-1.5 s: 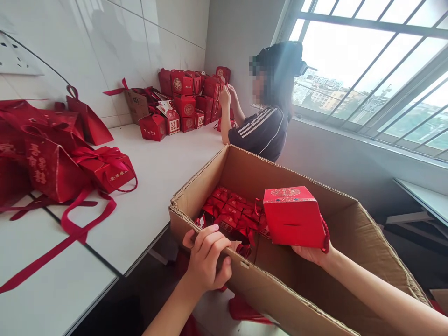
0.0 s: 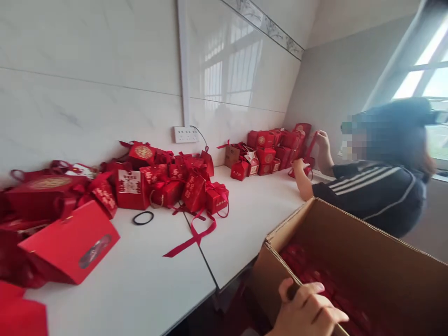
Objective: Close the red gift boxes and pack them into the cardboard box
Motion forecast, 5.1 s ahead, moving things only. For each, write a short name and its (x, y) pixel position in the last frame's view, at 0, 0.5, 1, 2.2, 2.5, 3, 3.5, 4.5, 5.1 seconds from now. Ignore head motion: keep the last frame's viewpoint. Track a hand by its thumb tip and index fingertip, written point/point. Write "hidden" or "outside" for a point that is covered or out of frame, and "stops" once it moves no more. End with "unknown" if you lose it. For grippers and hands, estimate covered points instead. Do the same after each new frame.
red gift box with clear window and strap tab: (20, 315) (20, 315) (61, 314) (136, 272) (132, 277) (132, 286) (134, 285) (137, 282) (138, 280)
left hand: (334, 334)/(340, 317) (162, 329)/(168, 303) outside (59, 265)/(52, 263) (63, 267)/(70, 251) (63, 274)/(67, 256) (68, 272)/(68, 254) (71, 266)/(62, 254) (71, 265)/(76, 266)

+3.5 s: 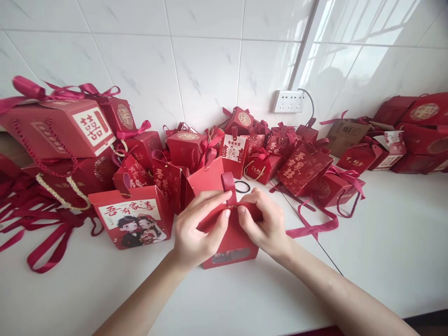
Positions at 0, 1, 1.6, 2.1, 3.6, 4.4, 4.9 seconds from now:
red gift box with clear window and strap tab: (228, 238) (230, 236) (231, 235) (231, 235) (239, 230) (235, 234) (230, 238)
left hand: (224, 210)/(234, 193) (227, 206)/(221, 191) (226, 205)/(229, 207) (227, 207)/(230, 209) (225, 204)/(227, 210) (228, 205)/(229, 210) (225, 207)/(234, 203)
right hand: (242, 204)/(241, 212) (241, 208)/(242, 213) (242, 205)/(242, 213) (242, 205)/(241, 212) (275, 160)/(273, 159) (241, 208)/(239, 211) (243, 205)/(238, 209)

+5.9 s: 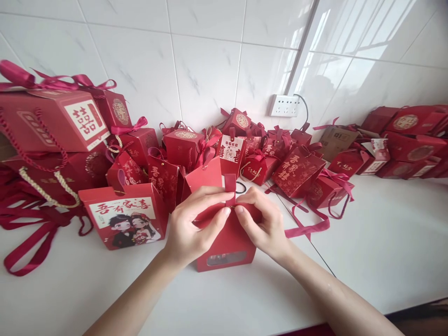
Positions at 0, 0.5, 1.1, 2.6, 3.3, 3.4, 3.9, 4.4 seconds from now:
red gift box with clear window and strap tab: (225, 239) (225, 239) (225, 240) (256, 201) (273, 208) (272, 209) (255, 201) (253, 201)
left hand: (224, 209)/(235, 196) (221, 207)/(234, 196) (222, 208)/(233, 197) (236, 229)/(215, 179) (241, 237)/(231, 201) (241, 238)/(229, 200) (237, 227)/(227, 203) (234, 227)/(219, 194)
right hand: (238, 206)/(235, 212) (239, 205)/(234, 208) (240, 205)/(234, 210) (280, 175)/(274, 172) (287, 168)/(270, 157) (291, 168)/(272, 159) (285, 168)/(281, 167) (286, 167)/(284, 169)

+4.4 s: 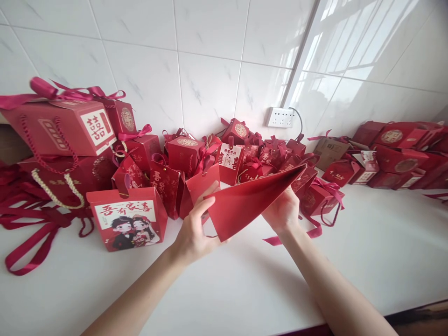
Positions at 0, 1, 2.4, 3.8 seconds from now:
red gift box with clear window and strap tab: (249, 205) (249, 196) (242, 201) (230, 238)
left hand: (231, 230)/(217, 199) (225, 211)/(216, 190) (210, 204)/(223, 220) (224, 220)/(223, 204)
right hand: (279, 175)/(277, 177) (280, 179)/(276, 179) (256, 183)/(255, 196) (241, 209)/(241, 213)

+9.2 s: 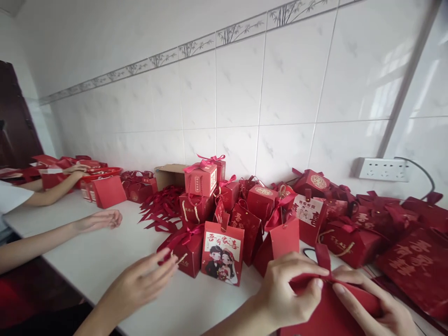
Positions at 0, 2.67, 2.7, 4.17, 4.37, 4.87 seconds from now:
red gift box with clear window and strap tab: (328, 310) (326, 324) (325, 326) (326, 314) stops
left hand: (324, 284)/(338, 276) (319, 280)/(311, 280) (319, 280)/(311, 280) (321, 270)/(321, 272) (322, 270)/(324, 276) (321, 271)/(323, 277)
right hand: (331, 286)/(333, 287) (330, 286)/(332, 290) (330, 286)/(332, 290) (335, 278)/(332, 283) stops

